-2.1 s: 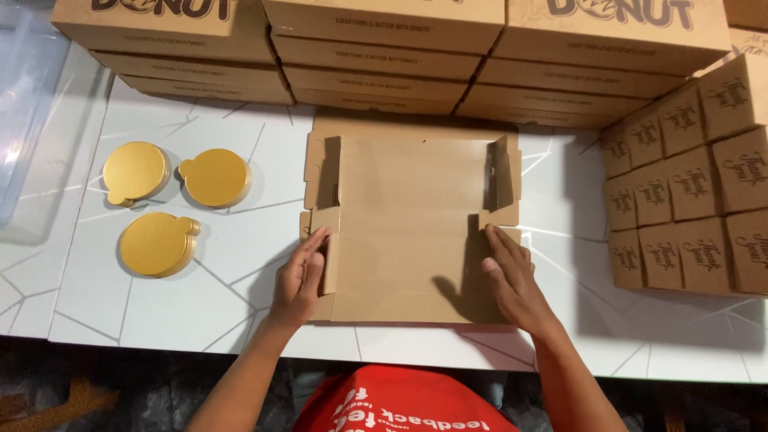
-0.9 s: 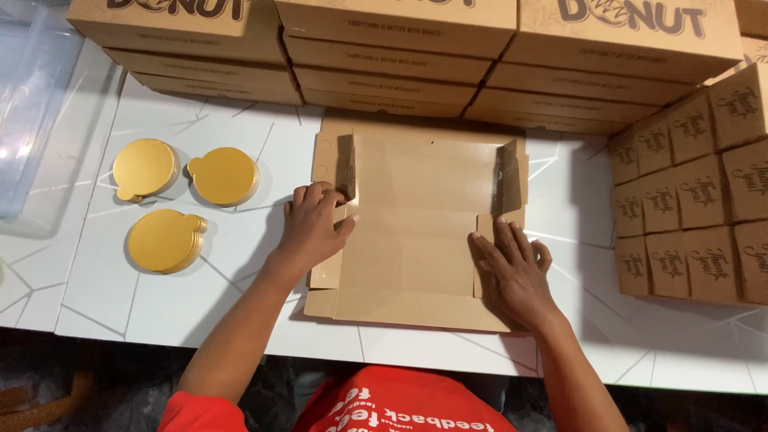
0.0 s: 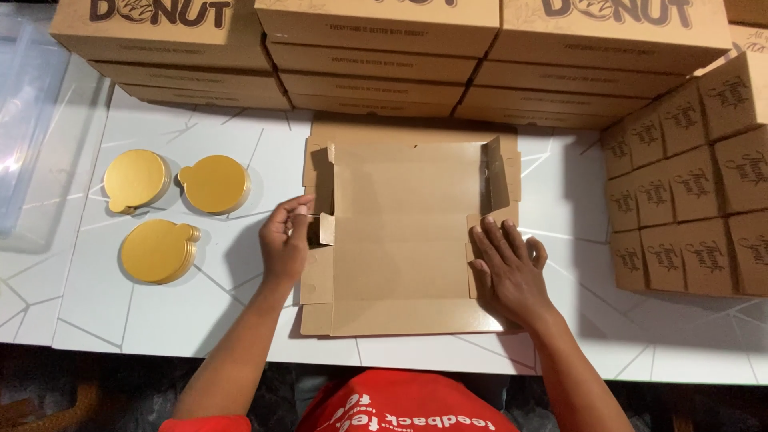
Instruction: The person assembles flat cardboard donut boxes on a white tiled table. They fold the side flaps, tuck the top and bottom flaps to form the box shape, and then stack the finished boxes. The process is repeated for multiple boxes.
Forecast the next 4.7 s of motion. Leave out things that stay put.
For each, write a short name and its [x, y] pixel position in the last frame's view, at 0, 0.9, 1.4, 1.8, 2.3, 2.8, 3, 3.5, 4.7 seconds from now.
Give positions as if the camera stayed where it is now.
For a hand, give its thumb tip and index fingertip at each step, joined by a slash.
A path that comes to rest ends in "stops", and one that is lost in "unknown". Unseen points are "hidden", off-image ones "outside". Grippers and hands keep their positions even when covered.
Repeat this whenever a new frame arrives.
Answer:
brown cardboard donut box: [406, 238] [411, 238] [410, 240] [409, 237] [408, 240] [409, 233] [408, 231] [407, 228] [410, 197]
left hand: [307, 215]/[316, 202] [366, 264]/[360, 224] [336, 336]/[332, 270] [342, 336]/[306, 308] [331, 335]/[348, 322] [300, 294]/[322, 292] [304, 300]/[323, 289] [337, 302]/[325, 261] [318, 257]/[309, 230]
right hand: [475, 262]/[474, 230] [472, 262]/[473, 229] [483, 334]/[489, 274] [496, 340]/[510, 315] [495, 326]/[487, 304] [529, 303]/[514, 291] [524, 299]/[511, 295] [503, 320]/[501, 273] [350, 269]/[348, 259]

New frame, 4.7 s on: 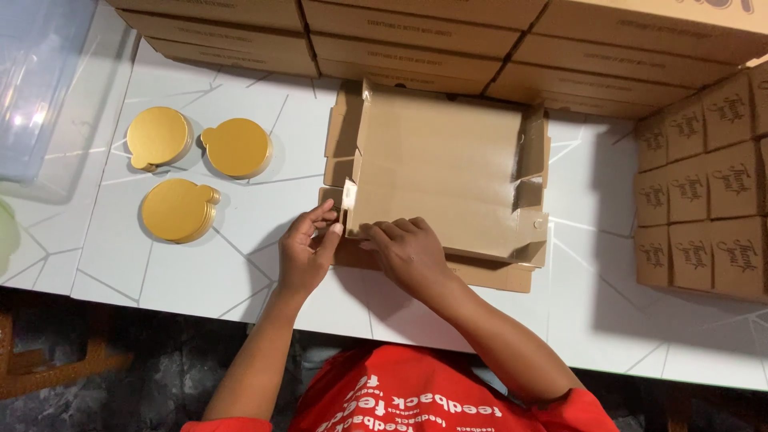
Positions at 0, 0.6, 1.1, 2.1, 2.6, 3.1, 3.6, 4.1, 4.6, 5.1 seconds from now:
brown cardboard donut box: [437, 175] [436, 175] [437, 174] [424, 170] [428, 181] [425, 179] [424, 178] [425, 178] [427, 180] [463, 194]
left hand: [340, 230]/[332, 202] [334, 224]/[332, 207] [338, 223]/[334, 211] [341, 219]/[336, 209] [403, 266]/[400, 265] [488, 244]/[504, 227] [499, 237]/[506, 242] [508, 237]/[511, 242] [509, 232]/[504, 231] [382, 185]/[365, 166]
right hand: [370, 245]/[369, 235] [367, 242]/[355, 218] [369, 242]/[357, 219] [427, 251]/[423, 237] [505, 267]/[505, 253] [514, 271]/[513, 259] [536, 250]/[542, 232] [526, 246]/[537, 237] [521, 247]/[524, 249] [525, 273]/[541, 254]

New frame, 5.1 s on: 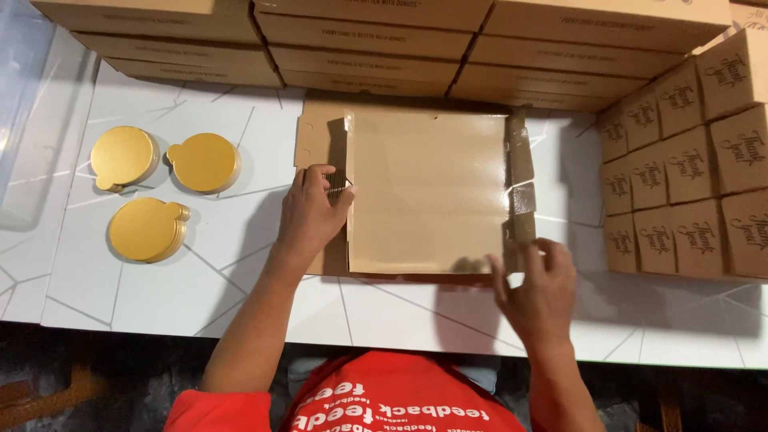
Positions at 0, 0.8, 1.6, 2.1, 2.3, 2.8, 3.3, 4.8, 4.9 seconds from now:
brown cardboard donut box: [432, 193] [433, 193] [446, 223] [442, 226] [443, 229] [442, 232] [441, 231] [440, 231] [419, 225]
left hand: [351, 190]/[333, 172] [353, 176]/[339, 149] [339, 221]/[354, 207] [353, 218]/[356, 207] [351, 214]/[351, 200] [349, 216]/[344, 201] [348, 222]/[343, 202] [349, 223]/[344, 198] [330, 216]/[327, 190]
right hand: [497, 267]/[510, 247] [392, 274]/[362, 261] [366, 246]/[375, 242] [356, 228]/[354, 222] [358, 228]/[355, 223] [356, 228]/[354, 222] [350, 224]/[361, 221] [413, 270]/[416, 259] [423, 257]/[426, 245]

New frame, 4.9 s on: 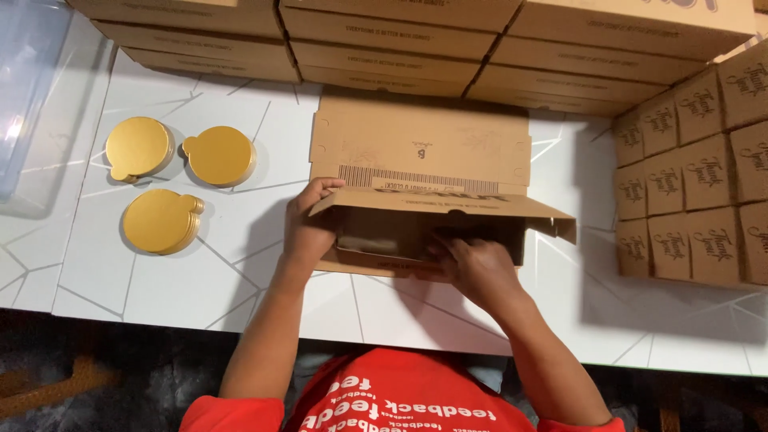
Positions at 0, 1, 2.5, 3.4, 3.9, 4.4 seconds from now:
brown cardboard donut box: [433, 223] [431, 219] [433, 188] [434, 214] [435, 210] [435, 206]
left hand: [345, 211]/[343, 186] [466, 258]/[480, 228] [492, 227]/[496, 204] [513, 234]/[512, 235] [465, 222]/[492, 216] [514, 209]/[514, 209]
right hand: [436, 256]/[439, 244] [550, 225]/[560, 210] [527, 199]/[530, 204] [530, 219]/[530, 230] [529, 225]/[531, 231] [522, 260]/[524, 260]

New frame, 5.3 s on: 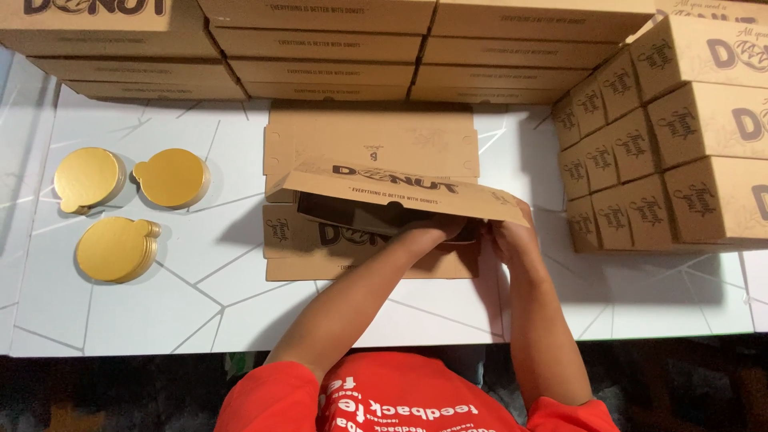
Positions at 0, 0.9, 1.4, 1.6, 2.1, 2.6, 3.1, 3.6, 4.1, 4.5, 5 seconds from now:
left hand: [432, 242]/[430, 243] [352, 231]/[300, 187] [349, 212]/[331, 187] [339, 218]/[329, 197] [313, 237]/[318, 222] [266, 243]/[284, 231] [349, 235]/[356, 176] [353, 238]/[357, 183] [326, 251]/[342, 182] [340, 262]/[333, 170] [305, 191]/[313, 172]
right hand: [498, 272]/[500, 263] [483, 249]/[485, 232] [483, 248]/[486, 227] [484, 253]/[488, 229] [476, 242]/[480, 207] [509, 245]/[510, 215] [439, 232]/[432, 186] [451, 238]/[440, 185] [477, 230]/[464, 193] [501, 189]/[506, 163] [446, 211]/[451, 196]

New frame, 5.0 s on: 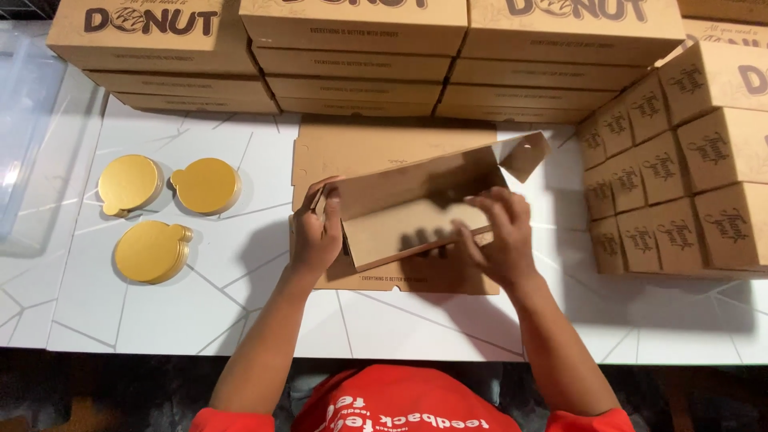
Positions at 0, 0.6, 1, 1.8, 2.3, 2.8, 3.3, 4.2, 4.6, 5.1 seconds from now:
brown cardboard donut box: [420, 208] [435, 189] [432, 183] [436, 176] [450, 197] [448, 192] [452, 203] [430, 212] stops
left hand: [329, 195]/[338, 177] [369, 251]/[376, 209] [361, 240]/[365, 213] [370, 254]/[369, 249] [372, 258]/[374, 249] [381, 262]/[382, 260] [378, 258]/[379, 258] [330, 239]/[339, 207] [324, 241]/[348, 206] [349, 248]/[353, 202]
right hand: [465, 219]/[471, 204] [390, 268]/[396, 247] [390, 253]/[392, 259] [391, 255]/[391, 259] [392, 262]/[393, 271] [390, 252]/[426, 275] [404, 253]/[407, 255] [521, 222]/[527, 224] [519, 225]/[539, 213] [515, 234]/[561, 200]

